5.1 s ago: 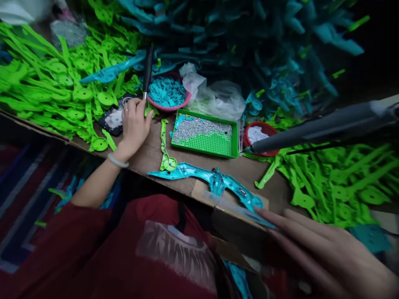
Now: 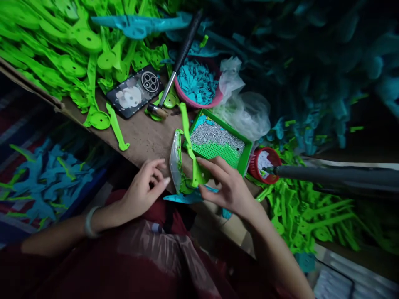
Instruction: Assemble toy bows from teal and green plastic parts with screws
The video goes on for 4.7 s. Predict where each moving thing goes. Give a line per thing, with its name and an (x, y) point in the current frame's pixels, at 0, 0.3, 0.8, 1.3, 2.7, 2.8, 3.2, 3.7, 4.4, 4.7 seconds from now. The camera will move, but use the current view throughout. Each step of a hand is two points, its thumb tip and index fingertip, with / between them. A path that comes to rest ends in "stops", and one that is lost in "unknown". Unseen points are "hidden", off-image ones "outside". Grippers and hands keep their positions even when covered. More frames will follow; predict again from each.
teal bow body: (215, 199) (215, 199) (215, 199) (229, 200) (235, 199) (234, 199) (232, 202) (229, 199) (226, 195) (225, 196)
green limb cover half: (190, 151) (184, 165) (178, 166) (179, 166) (171, 175) (172, 173) (171, 165) (177, 166) (176, 161) (193, 169)
clear plastic blade insert: (175, 162) (175, 162) (175, 162) (172, 166) hidden hidden hidden (173, 169) (171, 165) (187, 166)
left hand: (165, 178)/(167, 163) (169, 181)/(173, 179) (172, 204)/(182, 190) (175, 191)/(172, 175) (184, 189)/(185, 187) (185, 190)/(184, 189) (183, 186)/(179, 183) (179, 156)/(176, 154) (178, 156)/(186, 140) (185, 181)/(195, 174)
right hand: (197, 181)/(193, 160) (187, 194)/(186, 180) (184, 197)/(180, 181) (185, 201)/(182, 183) (192, 199)/(195, 197) (192, 199)/(193, 196) (179, 191)/(179, 187) (179, 190)/(179, 186) (178, 178)/(178, 174) (242, 193)/(242, 190)

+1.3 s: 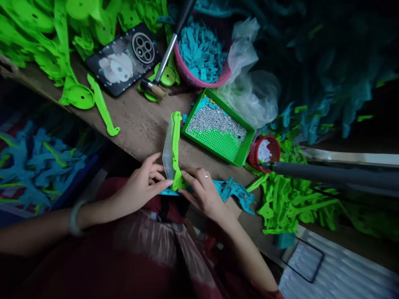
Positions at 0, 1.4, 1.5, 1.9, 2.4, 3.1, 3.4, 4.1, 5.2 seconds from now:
green limb cover half: (176, 154) (166, 165) (167, 163) (167, 153) (174, 154) (172, 149) (192, 158) (196, 164) (182, 149)
clear plastic blade insert: (168, 154) hidden hidden hidden (170, 158) (167, 153) (186, 155) (191, 168) (173, 140)
gray electric screwdriver: (334, 175) (334, 175) (334, 175) (334, 175) (334, 175) (334, 175) (334, 175) (396, 157) (318, 123)
left hand: (171, 181)/(168, 163) (181, 179)/(181, 178) (182, 180)/(181, 179) (180, 176)/(176, 172) (177, 143)/(173, 141) (176, 142)/(186, 123) (183, 171)/(193, 164) (236, 154)/(246, 149) (173, 171)/(186, 175)
right hand: (181, 191)/(178, 173) (189, 189)/(192, 187) (188, 189)/(190, 186) (175, 181)/(175, 176) (175, 180)/(175, 176) (174, 168)/(175, 163) (243, 185)/(244, 181) (303, 150)/(305, 135) (271, 115)/(278, 112)

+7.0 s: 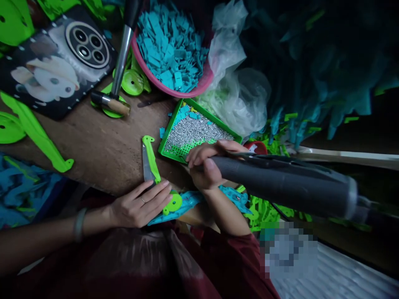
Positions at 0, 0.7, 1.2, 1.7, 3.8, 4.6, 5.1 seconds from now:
green limb cover half: (156, 173) (153, 172) (159, 175) (201, 208) (166, 175) (165, 176) (148, 193)
clear plastic blade insert: (147, 168) (146, 172) (150, 173) (193, 214) (158, 176) (158, 177) (140, 195)
gray electric screwdriver: (277, 183) hidden hidden outside (322, 160) (304, 150) hidden
left hand: (161, 208)/(172, 196) (156, 215)/(165, 208) (151, 213)/(168, 205) unknown

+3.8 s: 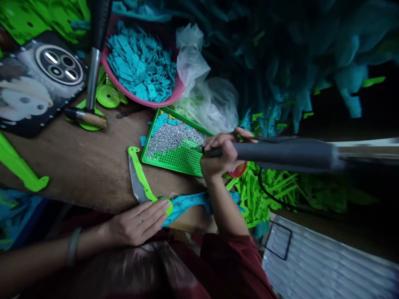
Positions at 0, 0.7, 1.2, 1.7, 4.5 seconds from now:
green limb cover half: (145, 183) (144, 184) (131, 198) (126, 204) (114, 175)
clear plastic blade insert: (137, 184) (137, 186) (124, 202) (119, 206) (97, 172)
gray electric screwdriver: (274, 154) (268, 150) hidden hidden (365, 259)
left hand: (158, 229)/(167, 214) (157, 228)/(168, 218) (155, 237)/(165, 225) (147, 235)/(159, 224) (246, 244)/(257, 243)
right hand: (232, 146)/(232, 136) (219, 138)/(228, 133) unknown

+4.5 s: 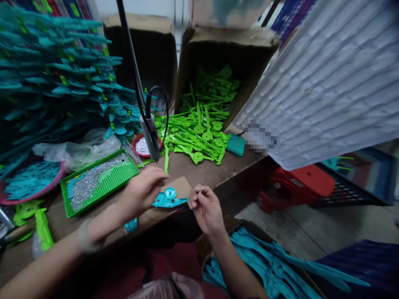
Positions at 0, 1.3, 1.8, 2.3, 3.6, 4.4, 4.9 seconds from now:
green limb base half: hidden (52, 217) (93, 266) (95, 276) (98, 216) (108, 221) (113, 213)
left hand: (164, 186)/(169, 177) (76, 217)/(88, 213) (95, 275)/(103, 283) (114, 252)/(102, 280) (105, 222)/(105, 239) (112, 229)/(121, 233) (121, 209)/(116, 236)
right hand: (196, 195)/(195, 192) (108, 202)/(105, 205) (104, 244)/(104, 248) (103, 248)/(111, 248) (118, 231)/(104, 235) (115, 206)/(118, 211) (119, 203)/(120, 206)

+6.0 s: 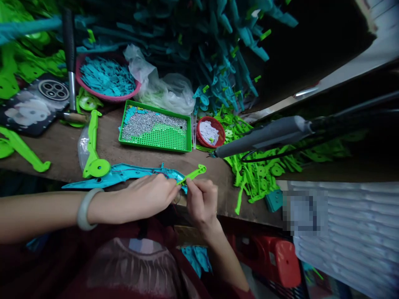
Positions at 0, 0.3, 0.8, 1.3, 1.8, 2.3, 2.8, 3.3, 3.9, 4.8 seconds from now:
green limb base half: (182, 182) (180, 186) (180, 186) (181, 187) (183, 190) (189, 191) (196, 188) (256, 184) (213, 185) (211, 184)
left hand: (179, 187)/(168, 198) (179, 191)/(168, 203) (179, 190)/(168, 203) (175, 191)/(168, 199) (179, 194)/(172, 203) (182, 199)/(176, 202) (200, 194)/(190, 205) (216, 200)/(210, 199) (182, 202)/(187, 200) (197, 203)/(194, 204)
right hand: (189, 189)/(185, 177) (189, 191)/(183, 181) (192, 186)/(188, 184) (190, 190)/(188, 192) (191, 192)/(192, 191) (195, 191)/(207, 183) (205, 188)/(196, 179) (288, 177)/(276, 175) (227, 173)/(219, 173) (223, 170)/(216, 171)

